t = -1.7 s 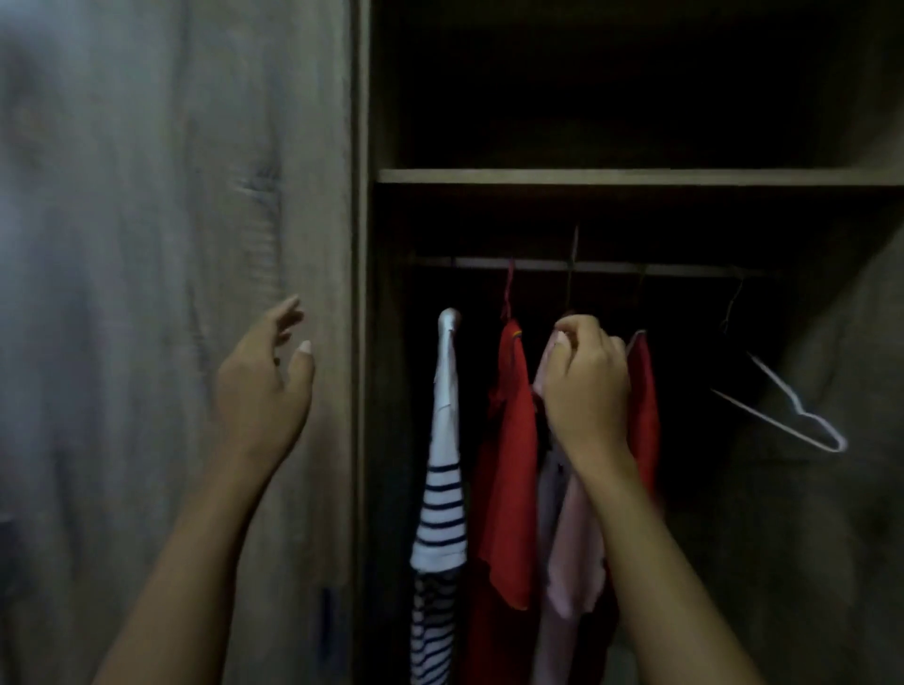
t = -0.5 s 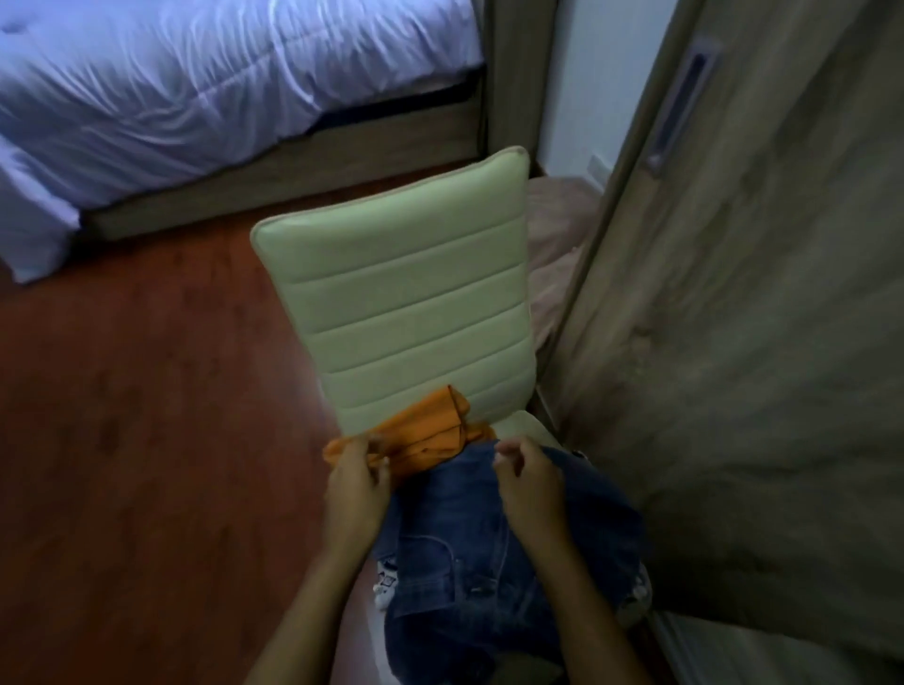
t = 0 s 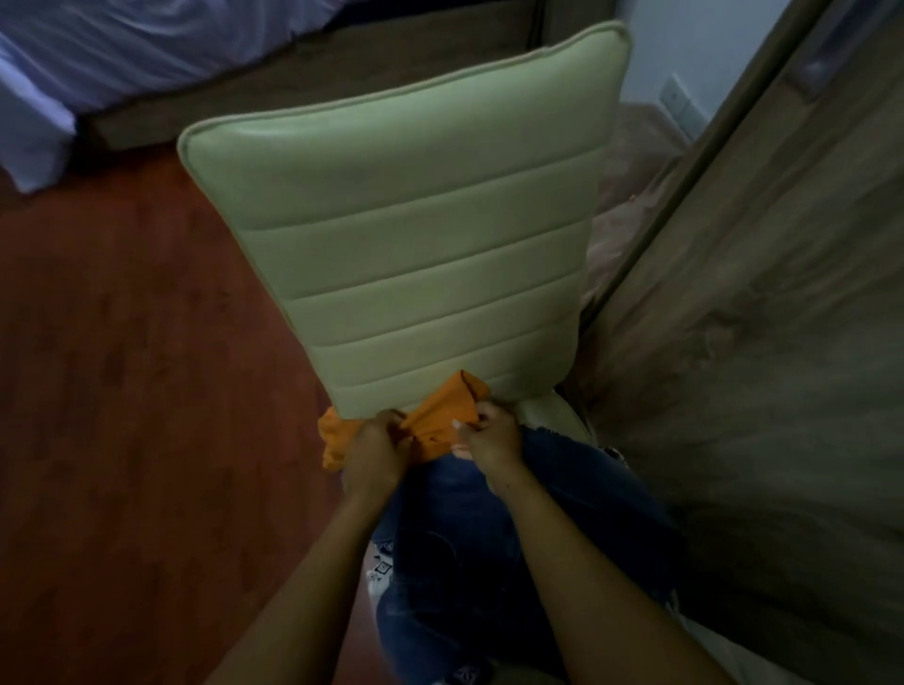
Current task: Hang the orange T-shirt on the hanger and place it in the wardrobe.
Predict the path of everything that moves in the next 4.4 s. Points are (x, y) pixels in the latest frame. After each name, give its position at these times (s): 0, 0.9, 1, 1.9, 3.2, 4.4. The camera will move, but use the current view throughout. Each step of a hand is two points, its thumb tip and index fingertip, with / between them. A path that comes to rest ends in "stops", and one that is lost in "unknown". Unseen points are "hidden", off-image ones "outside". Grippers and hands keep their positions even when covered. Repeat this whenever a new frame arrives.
orange T-shirt: (428, 421) (377, 533) (388, 606) outside hidden hidden
left hand: (405, 441)/(404, 427) (296, 601)/(266, 564) (329, 646)/(278, 580) unknown
right hand: (454, 420)/(457, 414) (547, 635)/(478, 484) unknown

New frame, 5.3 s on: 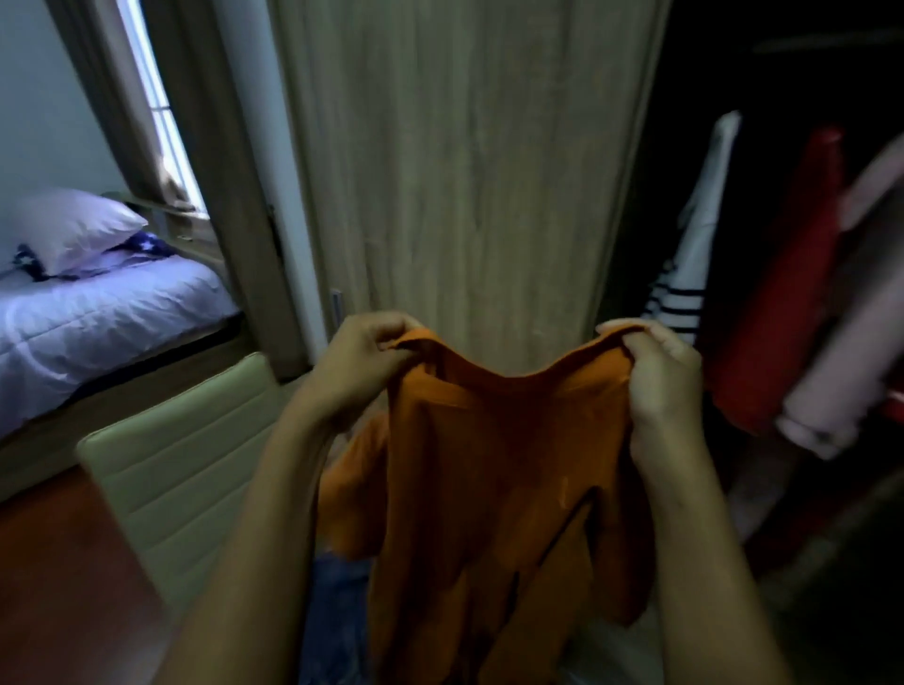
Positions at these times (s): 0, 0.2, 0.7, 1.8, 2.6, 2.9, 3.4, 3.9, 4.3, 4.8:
orange T-shirt: (501, 523) (627, 509) outside outside (839, 420) (731, 431) (621, 473) (581, 508) (601, 519) (676, 568)
white wire hanger: hidden hidden outside outside outside outside outside (780, 282) (705, 394) (785, 406)
left hand: (432, 339)/(438, 347) (558, 251)/(557, 276) outside outside (869, 185)/(866, 209) (764, 213)/(773, 233) (633, 263)/(619, 297) (599, 281)/(574, 316) (526, 262)/(523, 292) (471, 329)/(468, 342)
right hand: (637, 338)/(615, 325) (787, 356)/(759, 327) outside outside outside outside outside (780, 254)/(736, 238) (706, 374)/(672, 362) (745, 388)/(714, 393)

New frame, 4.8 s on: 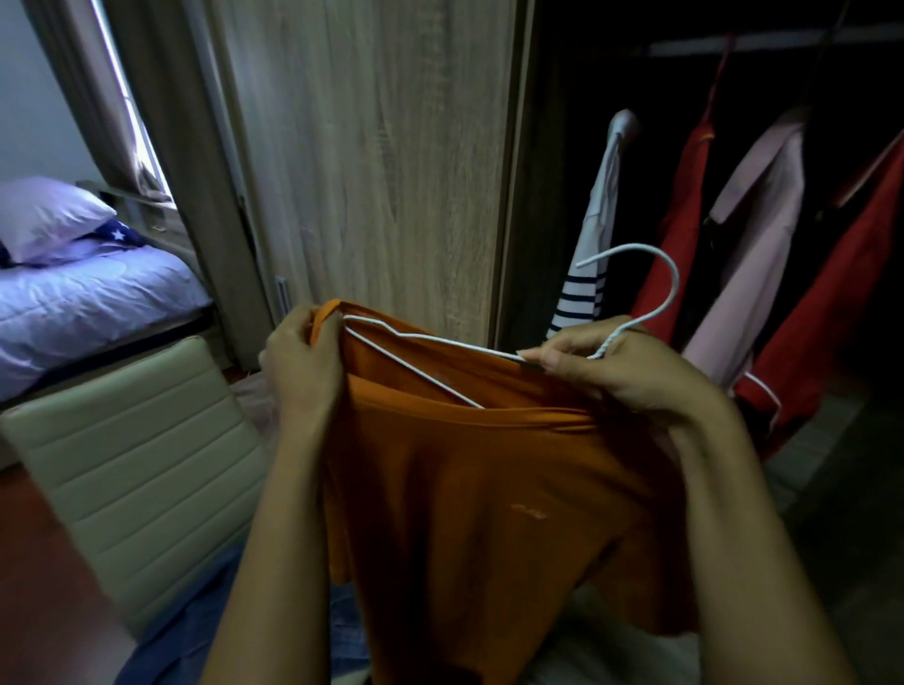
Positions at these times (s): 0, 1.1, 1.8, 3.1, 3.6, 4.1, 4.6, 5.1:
orange T-shirt: (487, 523) (526, 534) (504, 526) (502, 492) (515, 521) (672, 658) outside outside
white wire hanger: (544, 370) (555, 368) (513, 344) (497, 309) (535, 357) (669, 489) (846, 605) outside
left hand: (331, 309)/(335, 323) (431, 377)/(421, 385) (411, 341)/(422, 348) (349, 324)/(352, 325) (404, 348)/(411, 359) (572, 470)/(574, 450) (689, 479)/(699, 468) (859, 247)/(866, 191)
right hand: (541, 360)/(524, 365) (530, 348)/(529, 361) (599, 377)/(591, 382) (676, 385)/(665, 388) (637, 439)/(626, 441) (786, 615)/(758, 599) outside outside

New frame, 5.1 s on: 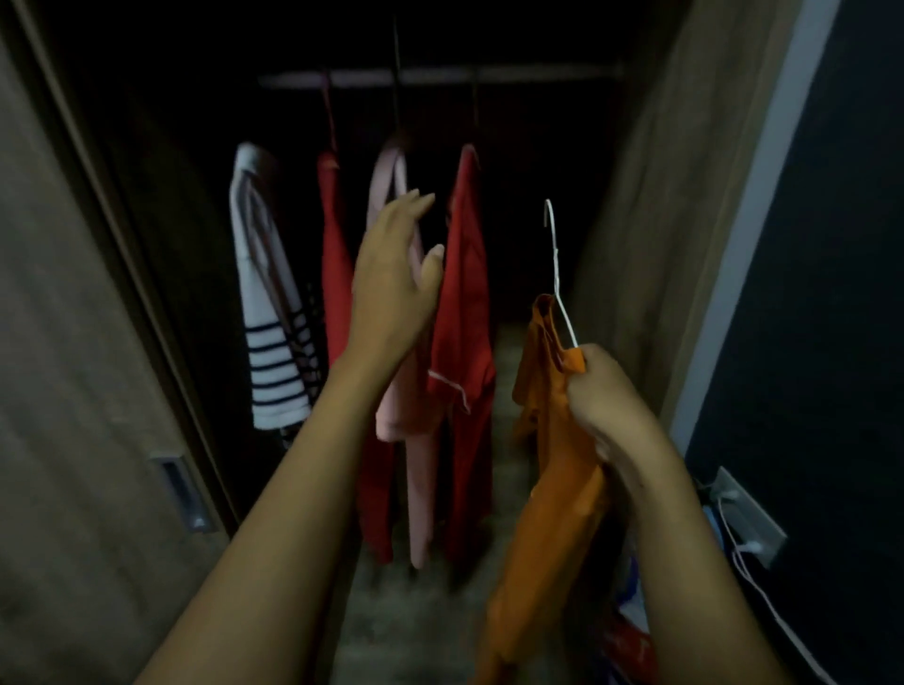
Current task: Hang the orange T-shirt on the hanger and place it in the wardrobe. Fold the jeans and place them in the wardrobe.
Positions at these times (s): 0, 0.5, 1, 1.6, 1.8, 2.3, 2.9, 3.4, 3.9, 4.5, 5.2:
orange T-shirt: (551, 494) (584, 305) (583, 282) (541, 296) (541, 296) (541, 296) hidden hidden hidden hidden hidden
white wire hanger: (559, 308) (569, 125) (549, 132) (543, 141) (543, 141) hidden hidden hidden hidden hidden hidden
left hand: (437, 249)/(426, 202) (476, 179)/(462, 124) (479, 196)/(474, 148) (462, 191)/(462, 151) (351, 234)/(363, 215) outside outside outside outside outside unknown
right hand: (567, 380)/(551, 367) (575, 182)/(563, 181) (561, 175)/(552, 175) (535, 178)/(560, 136) (443, 202)/(446, 161) (107, 565)/(102, 539) outside outside outside outside unknown

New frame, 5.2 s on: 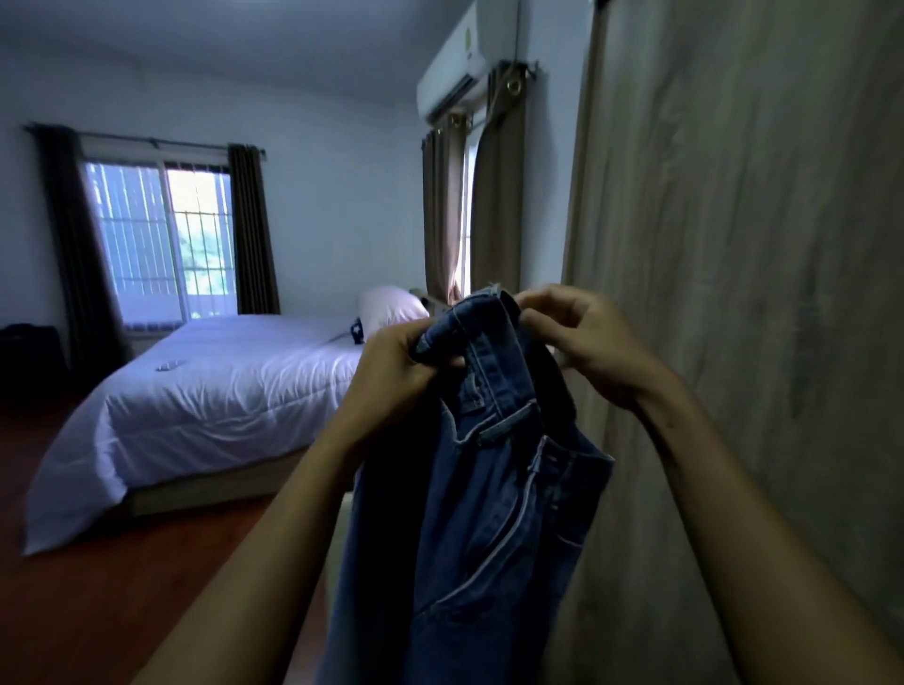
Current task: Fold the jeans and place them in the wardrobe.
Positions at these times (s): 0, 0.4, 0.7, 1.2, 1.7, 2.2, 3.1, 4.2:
blue jeans: (459, 523) (451, 451) (416, 443) (431, 383) (436, 371) (424, 352) (431, 360) (433, 382)
left hand: (458, 365)/(450, 366) (398, 234)/(398, 246) (364, 206)/(363, 219) (287, 162)/(313, 93) (300, 173)/(296, 123) (280, 120)/(255, 106) (420, 138)/(427, 150) (395, 140)/(408, 132)
right hand: (515, 320)/(504, 315) (581, 400)/(566, 328) (552, 418)/(550, 400) (543, 168)/(558, 164) (526, 109)/(550, 115) (527, 97)/(565, 115) (456, 96)/(451, 107) (481, 156)/(477, 182)

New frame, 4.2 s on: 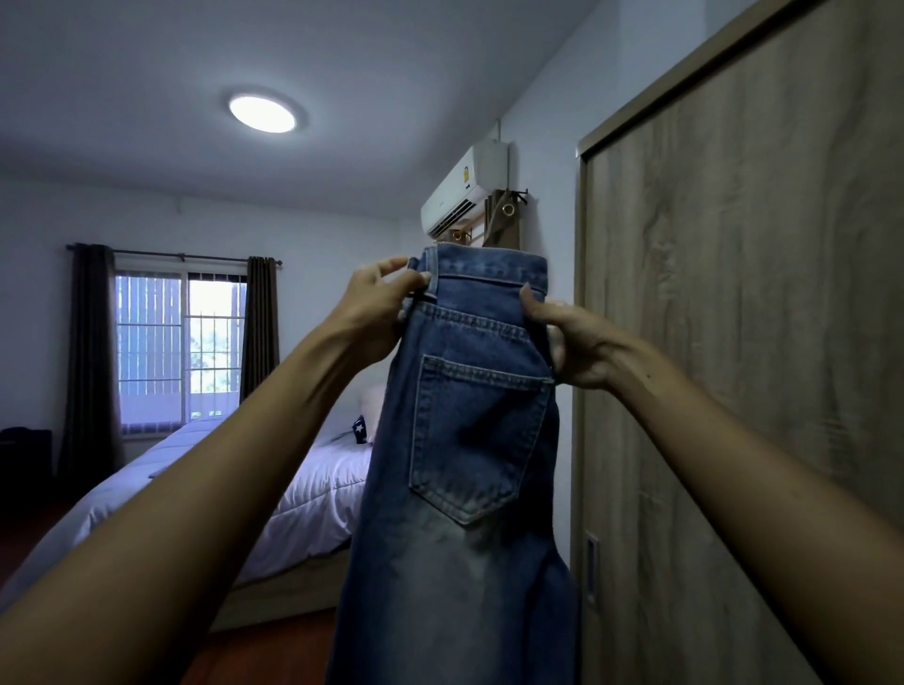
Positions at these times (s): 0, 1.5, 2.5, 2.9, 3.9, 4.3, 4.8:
blue jeans: (459, 508) (471, 484) (517, 503) (522, 553) (508, 630) (498, 653) (540, 660)
left hand: (426, 282)/(437, 273) (433, 397)/(421, 397) (480, 542)/(491, 527) (462, 578)/(488, 571) (434, 448)/(446, 454) (409, 458)/(429, 472) (430, 554)/(438, 515)
right hand: (506, 295)/(497, 310) (497, 197)/(499, 204) (557, 214)/(558, 232) (560, 284)/(562, 292) (622, 499)/(575, 516) (571, 495)/(559, 484) (572, 485)/(572, 487)

